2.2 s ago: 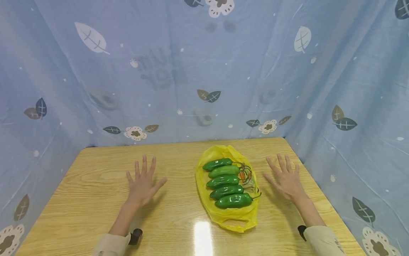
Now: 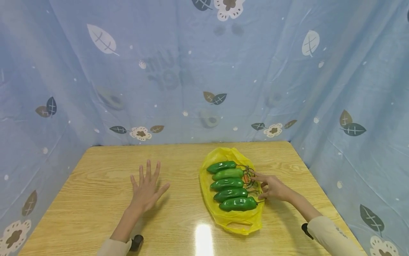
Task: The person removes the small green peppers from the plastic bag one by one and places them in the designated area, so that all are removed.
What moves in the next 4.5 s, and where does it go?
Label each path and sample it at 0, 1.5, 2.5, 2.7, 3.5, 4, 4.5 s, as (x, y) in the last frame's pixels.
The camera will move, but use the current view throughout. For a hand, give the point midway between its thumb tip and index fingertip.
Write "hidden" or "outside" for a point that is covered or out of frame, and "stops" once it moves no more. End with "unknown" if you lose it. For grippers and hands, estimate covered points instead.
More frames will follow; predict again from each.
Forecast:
green pepper: (239, 204) (239, 204) (242, 205) (243, 205) (228, 217) (214, 239) (203, 251)
left hand: (164, 175) (223, 193) (239, 207) (239, 207) (224, 222) (213, 243) (203, 255)
right hand: (255, 188) (258, 197) stops

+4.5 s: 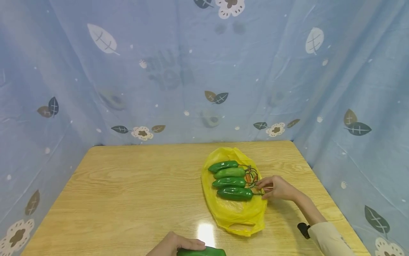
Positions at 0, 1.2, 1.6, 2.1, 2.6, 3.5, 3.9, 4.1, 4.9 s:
green pepper: (203, 252) (181, 197) (176, 179) (174, 164) (172, 155) (177, 159) stops
left hand: outside (177, 199) (173, 181) (171, 166) (168, 157) (174, 162) (174, 161) (173, 161) (152, 158)

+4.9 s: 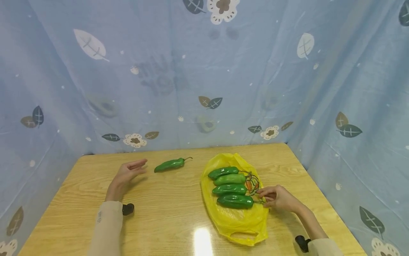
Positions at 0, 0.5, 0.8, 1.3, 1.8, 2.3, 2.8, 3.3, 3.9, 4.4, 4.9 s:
left hand: (146, 165) (139, 168) (141, 169) (147, 177) (159, 190) (175, 205) (193, 220) (216, 233) (231, 215) (232, 202) (229, 203)

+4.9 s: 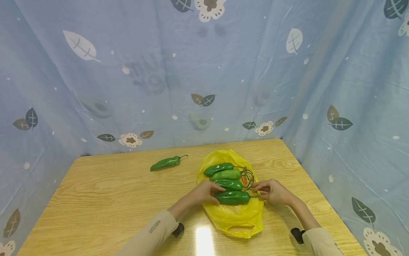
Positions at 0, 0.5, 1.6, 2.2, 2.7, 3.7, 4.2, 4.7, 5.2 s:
green pepper: (233, 198) (235, 199) (229, 194) (233, 214) (227, 228) (191, 239) (182, 234) (177, 214) (173, 192)
left hand: (224, 199) (231, 201) (223, 196) (225, 214) (220, 230) (184, 238) (174, 234) (169, 216) (165, 195)

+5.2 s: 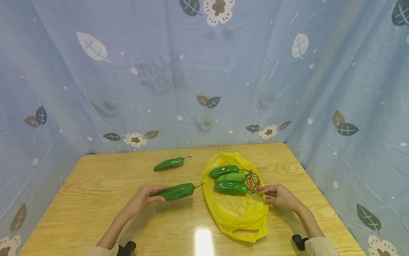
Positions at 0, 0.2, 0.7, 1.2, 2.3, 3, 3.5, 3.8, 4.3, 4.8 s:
green pepper: (176, 192) (177, 185) (176, 180) (174, 180) (172, 179) stops
left hand: (168, 195) (169, 189) (168, 182) (165, 182) (166, 180) (157, 181) (146, 186) (145, 191) (150, 196) (162, 203)

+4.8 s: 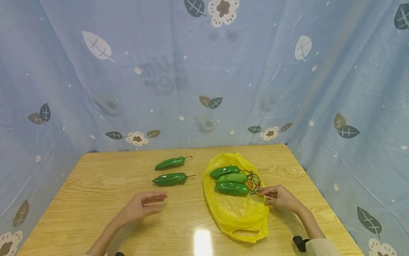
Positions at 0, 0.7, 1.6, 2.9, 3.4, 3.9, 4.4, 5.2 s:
green pepper: (232, 188) (232, 188) (232, 188) (233, 187) (234, 189) (235, 191) (234, 190) (226, 203)
left hand: (163, 202) (190, 217) (226, 213) (227, 183) (230, 186) (232, 192) (230, 193) (221, 205)

